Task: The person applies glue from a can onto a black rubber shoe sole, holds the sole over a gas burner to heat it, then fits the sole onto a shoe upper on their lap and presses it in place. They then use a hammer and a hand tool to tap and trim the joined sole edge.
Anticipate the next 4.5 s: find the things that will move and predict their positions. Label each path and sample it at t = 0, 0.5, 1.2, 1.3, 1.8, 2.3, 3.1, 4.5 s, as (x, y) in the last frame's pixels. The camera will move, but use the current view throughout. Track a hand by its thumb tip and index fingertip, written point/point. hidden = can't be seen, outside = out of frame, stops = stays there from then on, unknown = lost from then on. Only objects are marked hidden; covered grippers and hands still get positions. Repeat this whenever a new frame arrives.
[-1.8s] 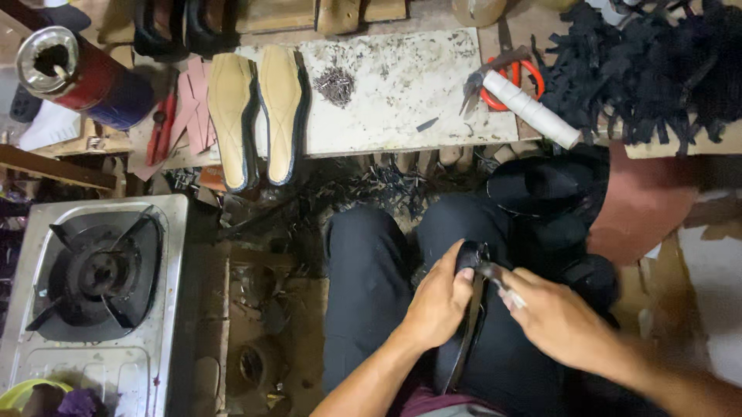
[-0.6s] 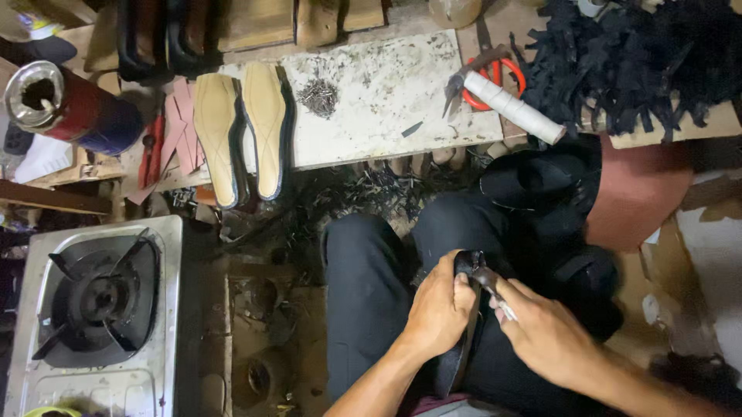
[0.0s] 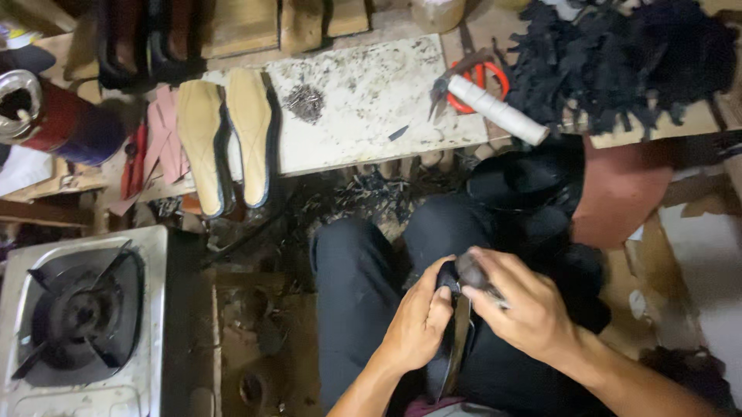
black shoe upper on a last with tan insole: (453, 329) (447, 331) (455, 327) (454, 326) (454, 328) (451, 330) (451, 332) (466, 348)
metal pincers with white handles: (485, 285) (453, 278) (477, 297) (470, 296) (478, 303) (481, 313) (473, 319) (490, 342)
left hand: (446, 290)/(451, 260) (434, 286)/(439, 251) (445, 286)/(444, 250) (443, 283)/(443, 249) (447, 286)/(445, 253) (442, 288)/(442, 260) (442, 291)/(441, 261) (456, 317)/(454, 282)
right hand: (476, 292)/(480, 253) (449, 280)/(446, 242) (499, 324)/(476, 273) (480, 322)/(468, 273) (498, 328)/(478, 278) (478, 328)/(470, 287) (480, 338)/(470, 285) (493, 361)/(481, 319)

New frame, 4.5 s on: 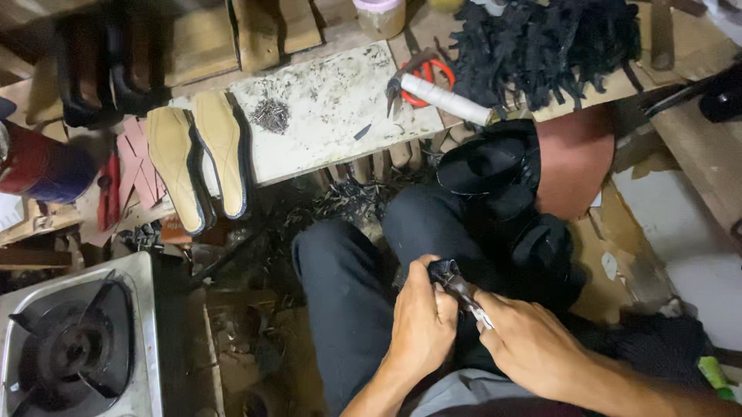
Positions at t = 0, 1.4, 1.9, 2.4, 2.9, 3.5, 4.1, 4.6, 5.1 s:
black shoe upper on a last with tan insole: (453, 317) (440, 334) (427, 312) (417, 283) (422, 287) (427, 295) stops
metal pincers with white handles: (474, 308) (472, 323) (460, 289) (338, 108) (348, 113) stops
hammer with white-wrapped handle: (438, 97) (438, 97) (438, 97) (438, 97) (440, 93) (448, 241) (481, 264) (463, 255) (491, 285)
left hand: (440, 290)/(434, 259) (427, 311)/(427, 281) (399, 265)/(405, 257) (394, 255)/(395, 240) (395, 243)/(406, 228) (370, 227)/(414, 220) (365, 222)/(410, 213) (365, 221)/(412, 214) (362, 227)/(409, 216)
right hand: (480, 325)/(463, 290) (467, 333)/(473, 331) (455, 296)/(464, 290) (336, 123)/(338, 100) (433, 112)/(429, 80) (460, 270)/(457, 244) (459, 274)/(449, 253) (468, 281)/(465, 262) (463, 293)/(460, 270)

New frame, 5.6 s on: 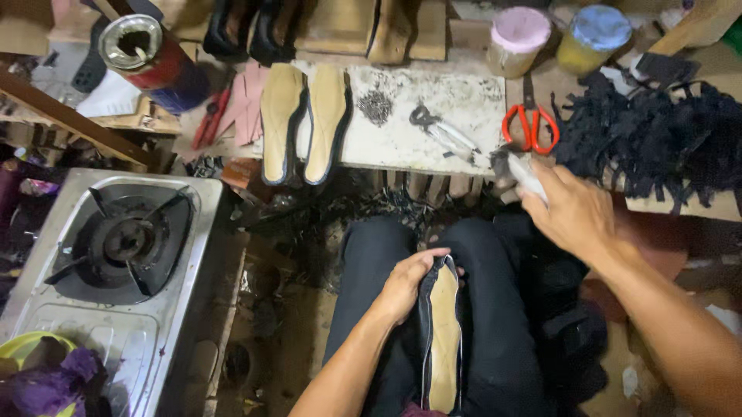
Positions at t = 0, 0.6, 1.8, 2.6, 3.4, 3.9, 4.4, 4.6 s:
black shoe upper on a last with tan insole: (442, 335) (428, 322) (463, 332) (463, 322) (425, 294) (443, 312) (434, 328) (433, 321)
metal pincers with white handles: (443, 132) (442, 133) (512, 343) (507, 321) (449, 297) (481, 316) (468, 332) (456, 330)
hammer with white-wrapped handle: (529, 181) (532, 156) stops
left hand: (436, 248)/(457, 244) (411, 260)/(433, 252) (476, 344)/(459, 286) (475, 331)/(458, 275) (415, 273)/(427, 243) (444, 312)/(443, 259) (427, 313)/(429, 272) (419, 311)/(423, 273)
right hand: (522, 197)/(532, 166) (456, 153)/(452, 127) (527, 367)/(502, 351) (504, 337)/(498, 304) (456, 317)/(448, 271) (505, 339)/(475, 288) (489, 352)/(460, 297) (459, 343)/(446, 292)

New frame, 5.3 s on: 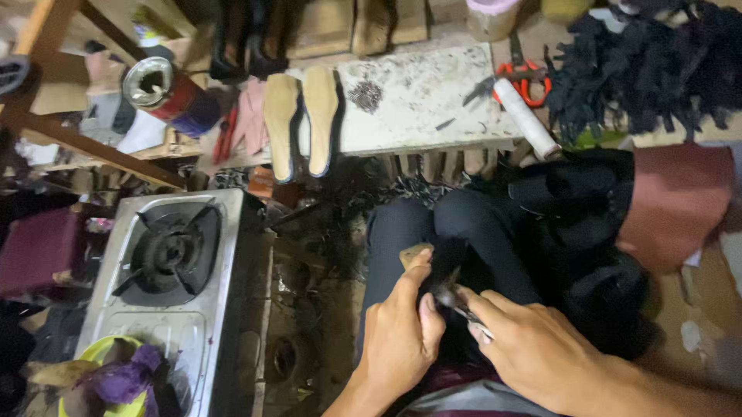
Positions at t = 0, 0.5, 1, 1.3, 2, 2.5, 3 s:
black shoe upper on a last with tan insole: (437, 295) (436, 291) (433, 288) (433, 287) (429, 282) (424, 285) (421, 283)
metal pincers with white handles: (466, 315) (464, 328) (462, 334) (471, 343) (464, 328) (459, 327) (447, 322)
left hand: (429, 298)/(425, 264) (429, 312)/(424, 279) (426, 320)/(424, 285) (427, 331)/(426, 297) (423, 316)/(420, 283) (413, 318)/(414, 286) (403, 305)/(407, 277)
right hand: (479, 340)/(461, 290) (472, 345)/(457, 301) (466, 344)/(457, 315) (479, 364)/(472, 369) (471, 343)/(462, 322) (457, 337)/(468, 343) (450, 335)/(451, 326)

